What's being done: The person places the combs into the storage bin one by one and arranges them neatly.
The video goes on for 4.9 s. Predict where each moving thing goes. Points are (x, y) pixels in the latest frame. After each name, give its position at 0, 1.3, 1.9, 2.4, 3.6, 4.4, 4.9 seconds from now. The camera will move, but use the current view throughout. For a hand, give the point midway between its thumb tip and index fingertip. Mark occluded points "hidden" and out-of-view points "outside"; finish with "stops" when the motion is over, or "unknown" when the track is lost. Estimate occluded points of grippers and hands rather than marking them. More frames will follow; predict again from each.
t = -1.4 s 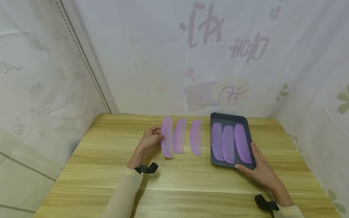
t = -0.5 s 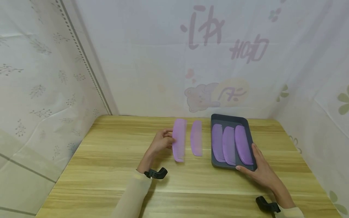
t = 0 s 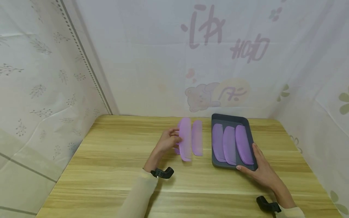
translucent purple comb: (185, 140) (205, 140) (214, 139) (220, 140) (230, 145) stops
left hand: (177, 136) (197, 135) (207, 134) (214, 133) (225, 135) (223, 131) (214, 132)

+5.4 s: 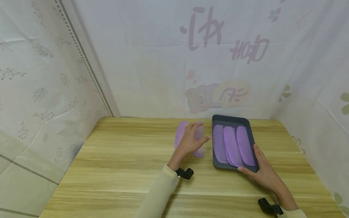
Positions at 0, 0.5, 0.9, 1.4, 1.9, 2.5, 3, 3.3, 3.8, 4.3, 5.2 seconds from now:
translucent purple comb: (179, 134) (179, 134) (179, 134) (179, 134) (182, 139) (181, 139) (181, 141) (182, 141) (186, 140) (190, 139) (202, 138)
left hand: (202, 131) (189, 126) (181, 128) (176, 133) (176, 136) (175, 136) (173, 136) (174, 137) (177, 136) (182, 135) (194, 133)

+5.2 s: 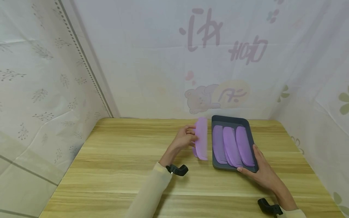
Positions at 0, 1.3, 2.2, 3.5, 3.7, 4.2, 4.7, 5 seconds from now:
translucent purple comb: (201, 139) (214, 139) (219, 145) stops
translucent purple comb: (195, 150) (195, 150) (195, 150) (197, 140) stops
left hand: (194, 134) (207, 133) (201, 128) (192, 132) (193, 134) (192, 137) stops

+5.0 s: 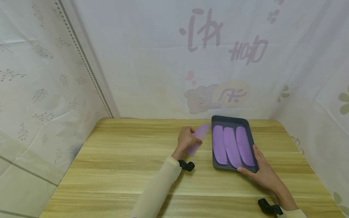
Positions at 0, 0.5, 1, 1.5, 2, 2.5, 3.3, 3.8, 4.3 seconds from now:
translucent purple comb: (198, 139) (197, 140) (194, 138) (194, 142) (196, 143) (198, 141) (207, 140) (212, 141) hidden
left hand: (193, 138) (193, 138) (188, 138) (189, 136) (189, 137) (191, 137) (199, 134) (204, 134) unknown

